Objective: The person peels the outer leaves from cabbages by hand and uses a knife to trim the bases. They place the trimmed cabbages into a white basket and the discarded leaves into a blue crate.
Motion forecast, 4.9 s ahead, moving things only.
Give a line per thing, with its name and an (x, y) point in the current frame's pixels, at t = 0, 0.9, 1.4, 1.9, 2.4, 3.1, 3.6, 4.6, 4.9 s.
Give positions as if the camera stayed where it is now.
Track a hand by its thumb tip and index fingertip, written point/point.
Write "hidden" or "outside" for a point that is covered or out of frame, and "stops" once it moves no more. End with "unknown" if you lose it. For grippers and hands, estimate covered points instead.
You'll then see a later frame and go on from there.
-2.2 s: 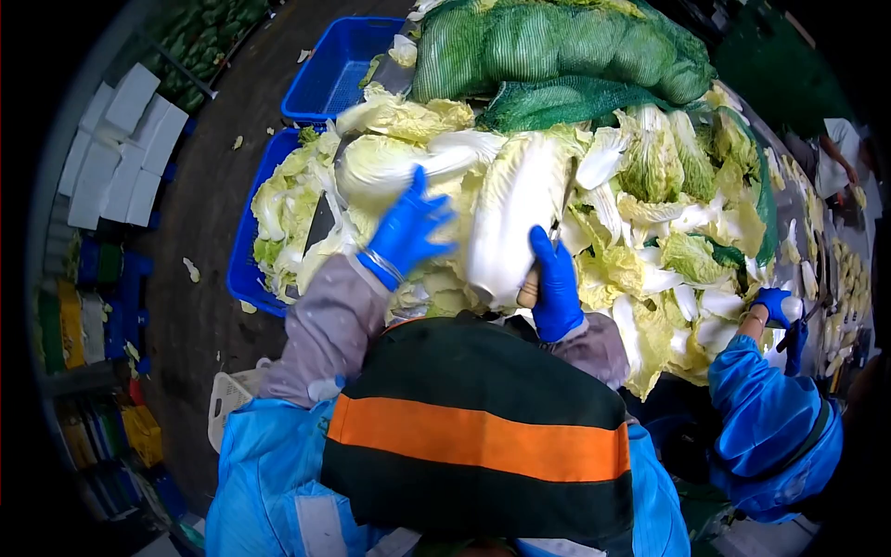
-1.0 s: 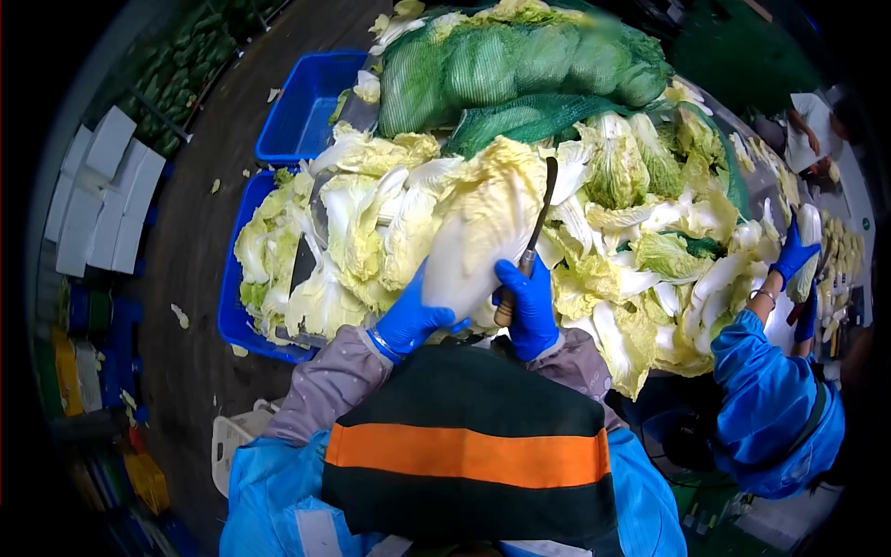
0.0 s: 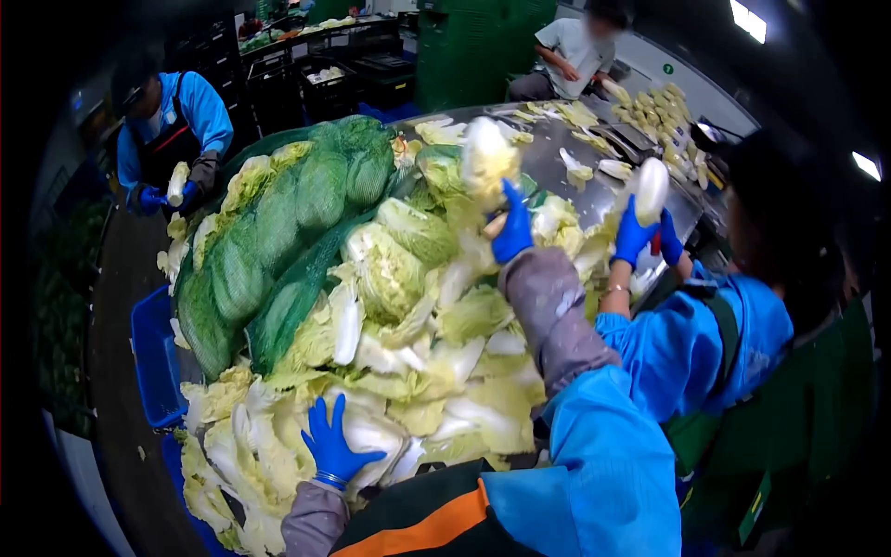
curved knife with wooden handle: (497, 223) (482, 145) (383, 383) (282, 482) (368, 470) (497, 385) (495, 384) (492, 383) (422, 379)
pale peeled napa cabbage: (487, 162) (524, 163) stops
large leafy napa cabbage: (443, 173) (443, 173) (443, 173) (443, 173) (443, 173) (443, 173) (461, 177) (310, 450) (294, 489)
heap of loose outer cabbage leaves: (278, 439) (278, 439) (269, 461) (188, 512) (219, 514) stops
left hand: (383, 454)/(339, 400) (392, 451)/(351, 405) (356, 473)/(334, 446) (239, 506)/(209, 488) (201, 456)/(188, 441) (409, 255)/(392, 240) (470, 178)/(429, 154) (275, 473)/(274, 438) (256, 476)/(251, 455)
right hand: (503, 185)/(504, 191) (480, 153)/(481, 141) (392, 416)/(379, 393) (296, 507)/(283, 489) (359, 490)/(359, 479) (489, 408)/(489, 400) (615, 242)/(591, 242) (483, 408)/(486, 398) (412, 411)/(412, 393)

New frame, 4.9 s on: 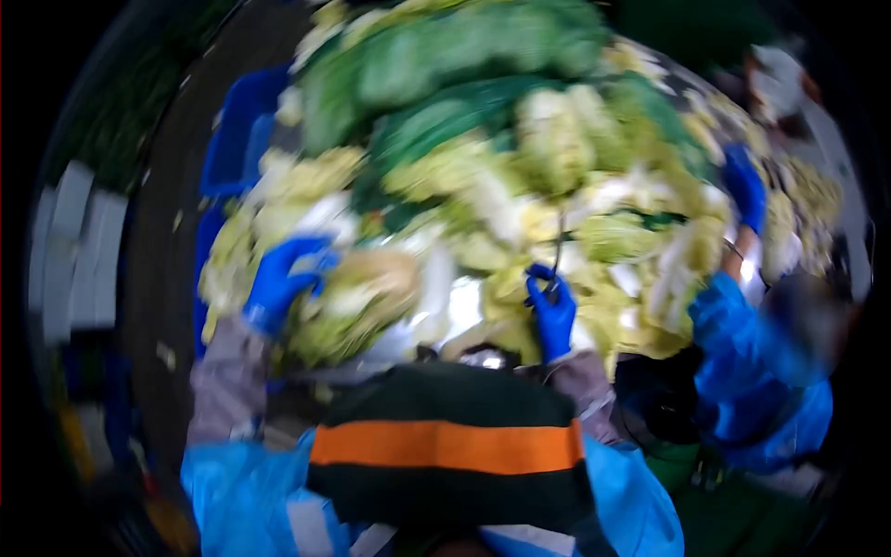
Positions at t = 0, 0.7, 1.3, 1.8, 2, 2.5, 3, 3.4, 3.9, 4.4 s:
curved knife with wooden handle: (557, 259) (470, 206) (444, 276) (447, 277) (453, 284) (454, 277) (458, 273) (433, 213) (424, 249) (412, 256)
large leafy napa cabbage: (355, 304) (371, 298) (390, 297) (398, 299) (400, 301) (354, 288) (347, 287) (393, 281) (398, 297) (397, 305)
left hand: (323, 270)/(328, 243) (359, 338)/(310, 286) (386, 354)/(345, 300) (392, 354)/(352, 303) (396, 353)/(357, 305) (314, 292)/(277, 271) (337, 267)/(339, 261) (380, 336)/(370, 250) (391, 340)/(380, 257) (404, 356)/(378, 258)
right hand: (528, 284)/(536, 267) (452, 234)/(470, 215) (455, 301)/(457, 290) (457, 294)/(460, 281) (463, 297)/(465, 283) (462, 296)/(465, 277) (466, 297)/(470, 291) (416, 290)/(420, 242) (406, 328)/(407, 264) (406, 338)/(401, 274)

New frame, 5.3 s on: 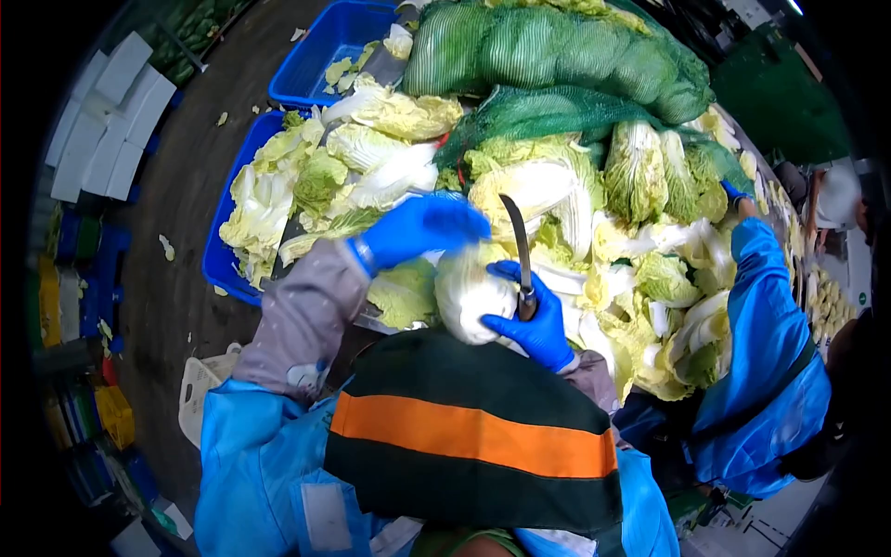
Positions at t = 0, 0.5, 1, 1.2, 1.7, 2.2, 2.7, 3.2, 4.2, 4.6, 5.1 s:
curved knife with wooden handle: (523, 258) (548, 260) (514, 244) (492, 238) (513, 223) (526, 204) (535, 209) (591, 214) (500, 289) (580, 278) (536, 244)
large leafy napa cabbage: (476, 292) (483, 299) (457, 289) (451, 291) (483, 250) (487, 240) (470, 265) (428, 229) (492, 281) (494, 298) (478, 271)
bunch of pale yellow cabbage leaves: (523, 195) (535, 181) (229, 318) (216, 421) (226, 403) stops
left hand: (466, 249)/(487, 222) (519, 225)/(504, 182) (214, 365)/(205, 364) (214, 412)/(199, 429) (483, 300)/(464, 219) (491, 277)/(472, 194) (464, 291)/(444, 181) (441, 271)/(412, 190) (508, 320)/(490, 260) (500, 336)/(488, 274) (492, 309)/(459, 225)
right hand: (487, 319)/(500, 266) (507, 319)/(519, 271) (489, 304)/(489, 259) (477, 301)/(470, 258) (502, 259)/(512, 214) (484, 265)/(505, 213) (507, 256)/(510, 231) (563, 229)/(573, 232) (543, 304)/(538, 292) (593, 270)/(589, 265) (486, 301)/(501, 248)

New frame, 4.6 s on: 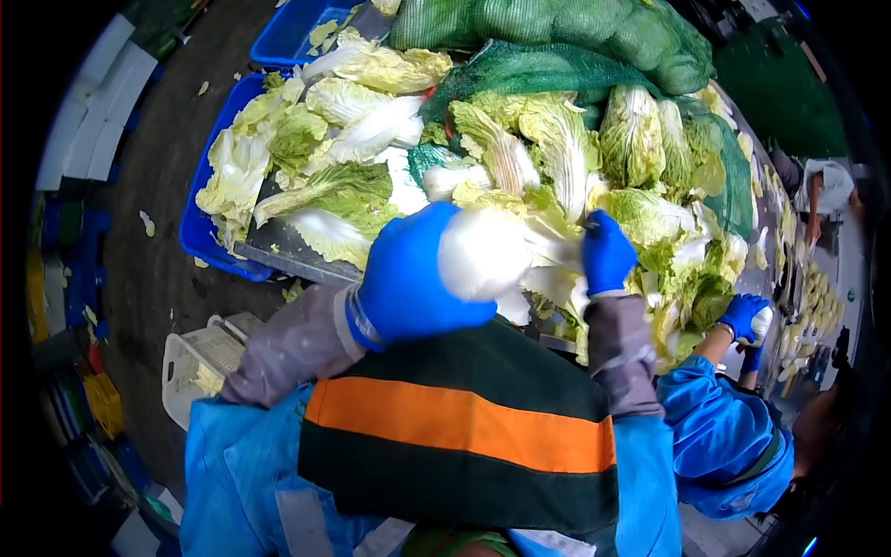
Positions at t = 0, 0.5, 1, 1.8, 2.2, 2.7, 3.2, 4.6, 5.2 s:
curved knife with wooden handle: (574, 240) (530, 199) (547, 208) (536, 226) (534, 223) (535, 237) (535, 213) (621, 118) (578, 162)
large leafy napa cabbage: (484, 253) (465, 226) (473, 252) (473, 249) (482, 254) (485, 257) (481, 238) (561, 138) (524, 157)
left hand: (491, 297)/(478, 227) (481, 268)/(446, 175) (465, 291)/(474, 199) (468, 290)/(492, 203) (486, 285)/(483, 231) (482, 287)/(504, 231) (467, 264)/(464, 197) (553, 258)/(585, 179) (512, 245)/(467, 129)
right hand: (588, 232)/(585, 227) (474, 260)/(491, 202) (506, 236)/(505, 214) (475, 280)/(504, 220) (487, 254)/(508, 225) (483, 293)/(499, 228) (474, 260)/(502, 208) (591, 168)/(538, 132) (541, 192)/(527, 158)

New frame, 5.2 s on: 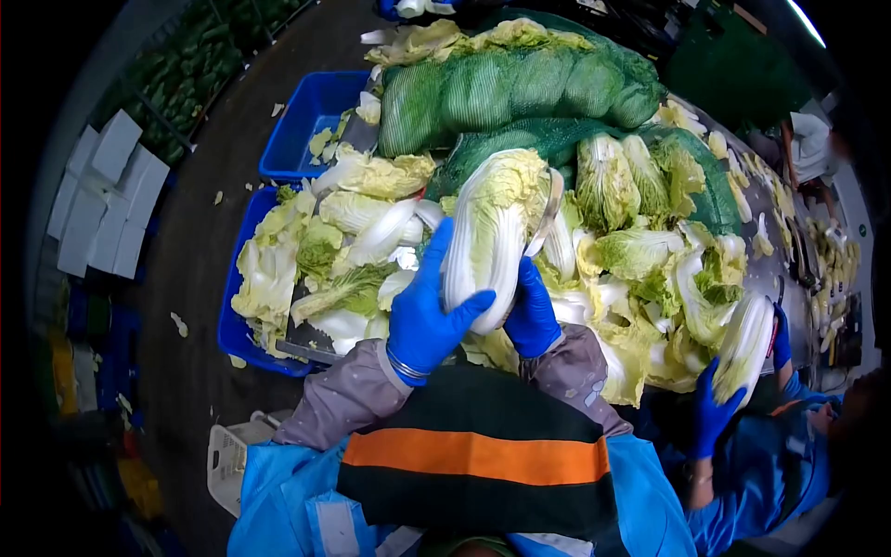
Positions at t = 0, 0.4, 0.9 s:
curved knife with wooden handle: (543, 227) (525, 248) (471, 285)
large leafy napa cabbage: (494, 237) (475, 243) (418, 311)
single white-green cabbage leaf: hidden (449, 260) (242, 123)
left hand: (493, 307)/(443, 227) (467, 292)/(438, 241) (252, 169)/(267, 160)
right hand: (515, 261)/(504, 234) (490, 274)/(506, 229) (466, 341)/(436, 285)

